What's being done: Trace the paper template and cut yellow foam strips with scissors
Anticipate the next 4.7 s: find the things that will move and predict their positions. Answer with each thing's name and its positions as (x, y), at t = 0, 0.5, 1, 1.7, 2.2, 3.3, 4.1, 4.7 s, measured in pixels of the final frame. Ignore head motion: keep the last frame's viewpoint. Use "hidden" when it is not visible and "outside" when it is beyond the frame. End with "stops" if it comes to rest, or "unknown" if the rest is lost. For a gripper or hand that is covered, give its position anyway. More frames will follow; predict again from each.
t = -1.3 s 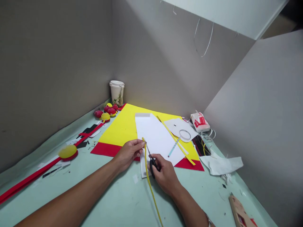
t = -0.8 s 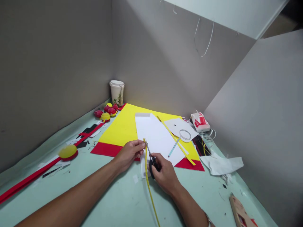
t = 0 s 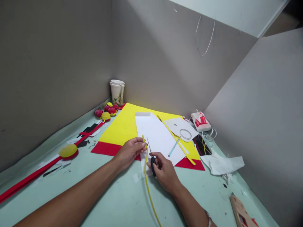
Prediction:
long yellow foam strip: (147, 185) (155, 184) (155, 185) (154, 186) (149, 185) (147, 185) (164, 185) (162, 184)

